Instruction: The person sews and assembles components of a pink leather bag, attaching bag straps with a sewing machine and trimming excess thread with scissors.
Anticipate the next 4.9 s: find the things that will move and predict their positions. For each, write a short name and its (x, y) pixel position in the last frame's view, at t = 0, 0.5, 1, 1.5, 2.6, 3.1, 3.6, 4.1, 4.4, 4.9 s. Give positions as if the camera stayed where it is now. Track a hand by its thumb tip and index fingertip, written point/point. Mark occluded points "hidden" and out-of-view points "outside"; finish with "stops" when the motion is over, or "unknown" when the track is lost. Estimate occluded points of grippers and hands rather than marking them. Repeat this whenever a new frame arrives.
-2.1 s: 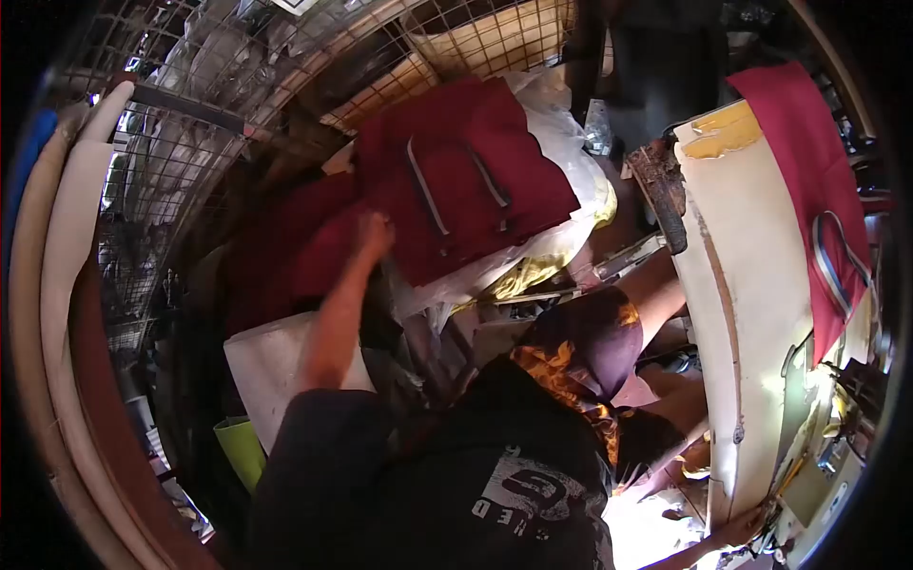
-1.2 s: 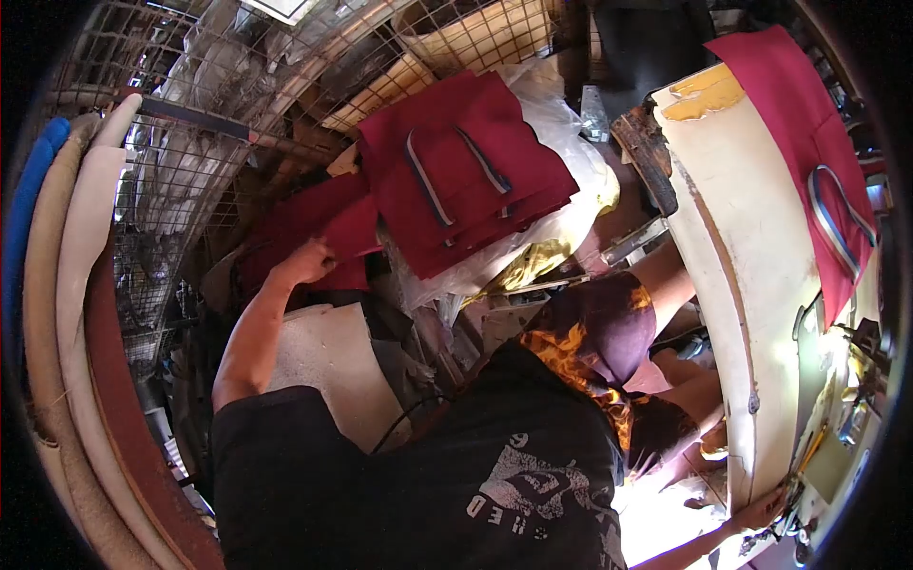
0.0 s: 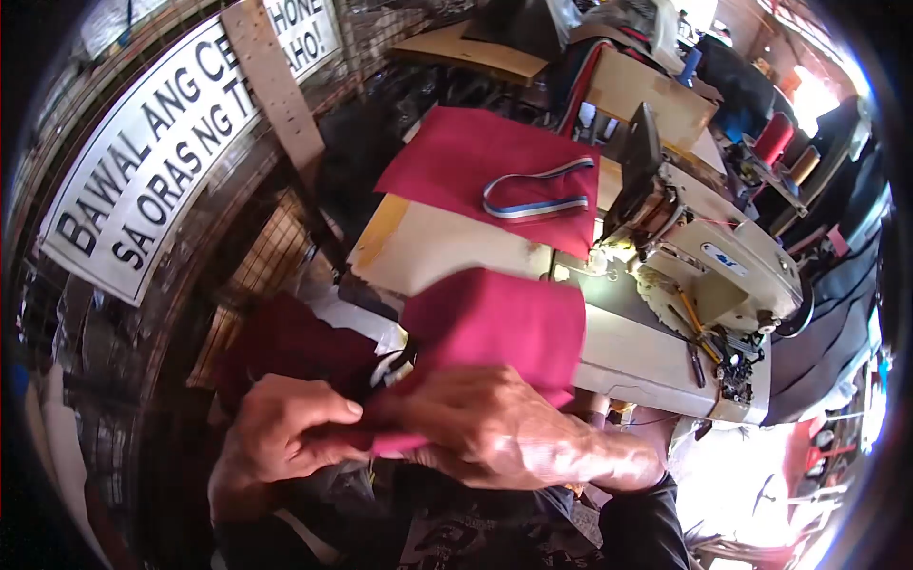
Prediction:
pink bag panel with striped strap: (492, 335) (469, 335) (506, 321) (493, 326) (482, 333) (473, 330) (466, 324) (464, 318) (452, 313) (457, 326)
left hand: (372, 454)/(357, 410) (299, 223)/(312, 201) (484, 228)/(498, 206) (463, 252)/(473, 237) (461, 258)/(469, 245) (451, 253)/(462, 237) (448, 253)/(456, 241) (448, 257)/(453, 252) (434, 268)/(451, 253) (378, 227)/(400, 222)
right hand: (418, 439)/(396, 413) (587, 376)/(574, 345) (551, 465)/(559, 453) (550, 292)/(552, 259) (497, 274)/(482, 248) (485, 269)/(469, 242) (485, 268)/(474, 252) (484, 263)/(471, 255) (475, 282)/(472, 266) (471, 264)/(461, 256)

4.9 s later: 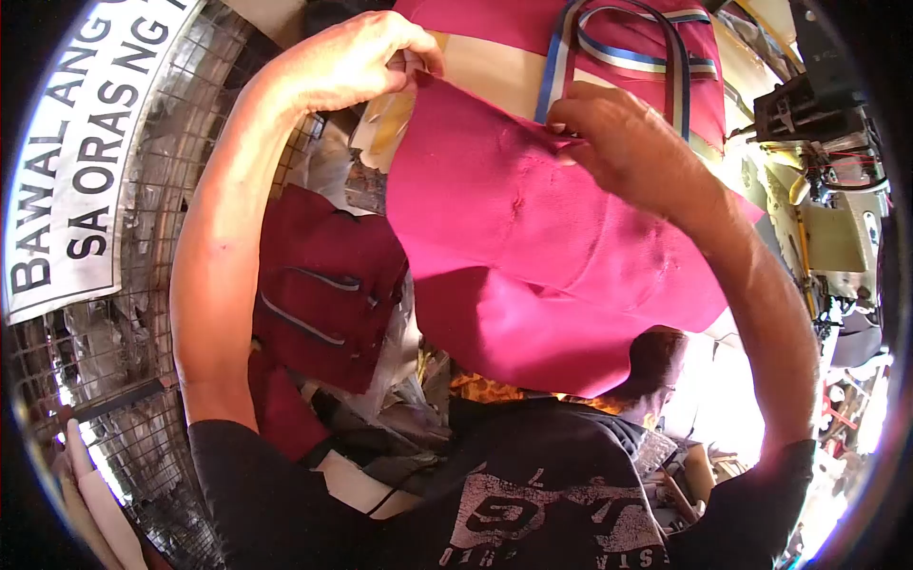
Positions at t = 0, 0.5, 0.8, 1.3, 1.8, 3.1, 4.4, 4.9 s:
pink bag panel with striped strap: (549, 245) (546, 239) (545, 233) (543, 235) (539, 239) (543, 230) (592, 268) (600, 277)
left hand: (395, 82)/(435, 69) (427, 90)/(441, 70) (428, 90)/(444, 67) (423, 92)/(439, 76) (414, 108)/(429, 91) (452, 99)/(430, 99) (551, 163)/(567, 120) (573, 179)/(580, 135)
right hand: (575, 140)/(555, 125) (570, 144)/(555, 111) (569, 146)/(556, 108) (570, 141)/(555, 107) (574, 140)/(550, 119) (562, 174)/(535, 110) (632, 176)/(605, 99) (699, 200)/(690, 175)

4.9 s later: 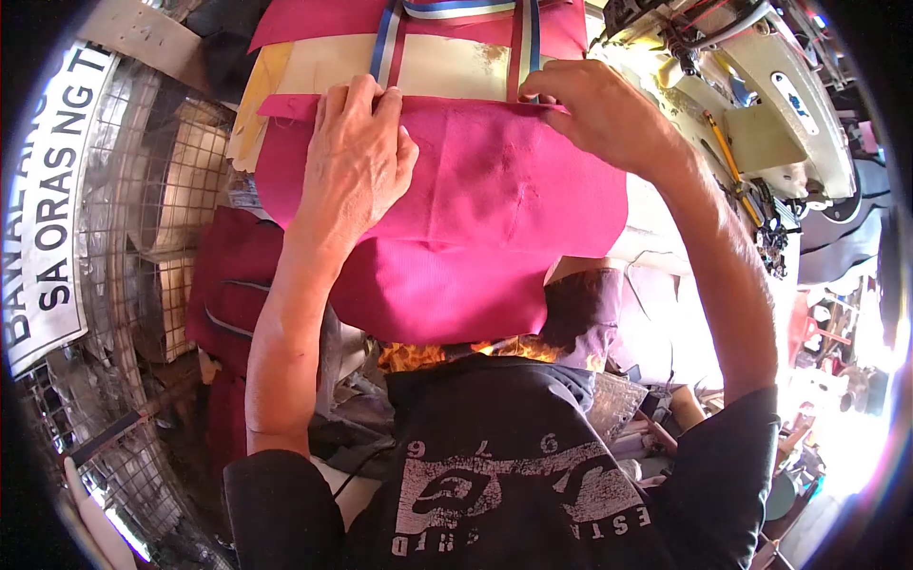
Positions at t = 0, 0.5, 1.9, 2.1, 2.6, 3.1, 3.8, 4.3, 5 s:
pink bag panel with striped strap: (449, 214) (444, 217) (460, 196) (473, 184) (462, 175) (445, 183) (419, 200) (489, 225) (488, 224)
left hand: (398, 129)/(397, 88) (396, 125)/(391, 93) (449, 99)/(393, 104) (480, 105)/(396, 103) (391, 102)/(384, 99) (409, 141)/(396, 97) (511, 153)/(526, 101) (510, 127)/(517, 119) (520, 120)/(528, 109)
right hand: (546, 112)/(526, 90) (545, 111)/(521, 93) (523, 161)/(535, 148) (522, 148)/(531, 138) (534, 151)/(515, 112) (505, 134)/(435, 93) (619, 140)/(583, 88) (623, 139)/(608, 127) (621, 151)/(608, 130)

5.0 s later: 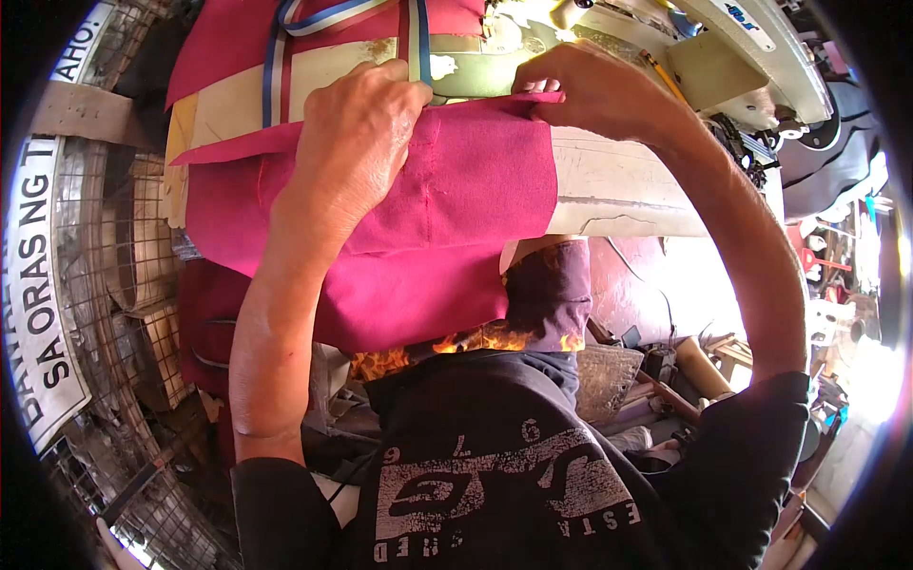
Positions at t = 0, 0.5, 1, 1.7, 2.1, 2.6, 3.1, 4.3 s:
pink bag panel with striped strap: (399, 228) (398, 229) (418, 221) (338, 188) (328, 197) (342, 221) (350, 224) hidden
left hand: (408, 111)/(415, 97) (402, 113)/(417, 102) (404, 158)/(404, 115) (442, 173)/(431, 109) (442, 168)/(451, 100) (312, 131)/(290, 133) (292, 150)/(281, 136) unknown
right hand: (535, 115)/(518, 95) (535, 111)/(517, 106) (539, 166)/(522, 124) (506, 167)/(492, 104) (513, 165)/(496, 99) (485, 125)/(492, 123) (478, 122)/(472, 90) unknown

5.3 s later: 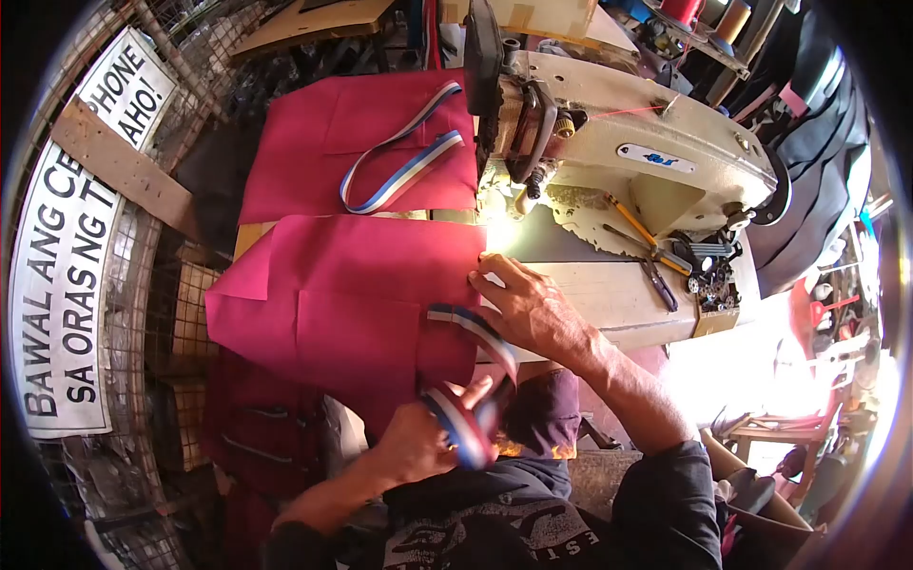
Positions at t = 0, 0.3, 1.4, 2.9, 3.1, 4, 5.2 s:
pink bag panel with striped strap: (357, 306) (355, 314) (359, 309) (371, 316) (372, 316) (374, 302) (375, 282)
left hand: (489, 451)/(489, 378) (316, 398)/(340, 401) (465, 247)/(472, 220) (465, 237)/(474, 212) (465, 238)/(472, 213) (462, 225)/(467, 188) (458, 147)/(464, 118)
right hand: (481, 310)/(475, 276) (466, 334)/(475, 278) (481, 303)/(479, 248) (674, 274)/(682, 254) (674, 274)/(686, 250) (484, 286)/(483, 258) (564, 199)/(550, 188)

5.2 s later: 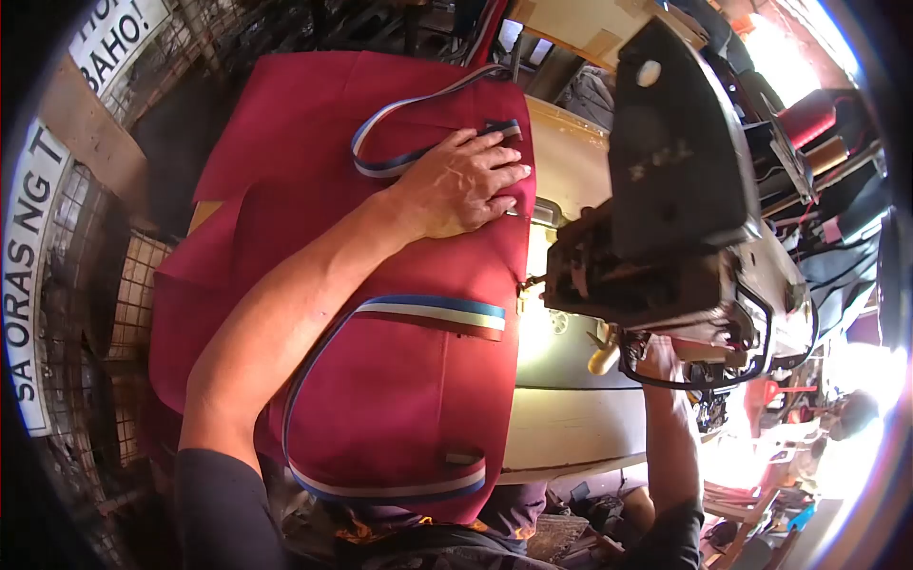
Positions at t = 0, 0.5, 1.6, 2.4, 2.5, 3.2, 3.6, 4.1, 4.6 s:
pink bag panel with striped strap: (357, 356) (361, 335) (338, 353) (338, 353) (338, 353) (338, 353) (338, 353) (344, 342) (341, 328)
pink bag panel with striped strap: (364, 125) (363, 124) (386, 43) (146, 389) (148, 416) (209, 424) stops
small dark thread snips: hidden (551, 222) hidden (652, 411) stops
left hand: (506, 206)/(525, 167) (514, 202)/(521, 166) (298, 7)/(286, 16) unknown
right hand: (612, 309)/(602, 294) (566, 258)/(553, 243) (639, 409)/(645, 391) (93, 465)/(89, 452) (99, 423)/(87, 418) (322, 513)/(295, 504) (491, 530)/(488, 522) (526, 507)/(529, 498) (496, 507)/(490, 485)

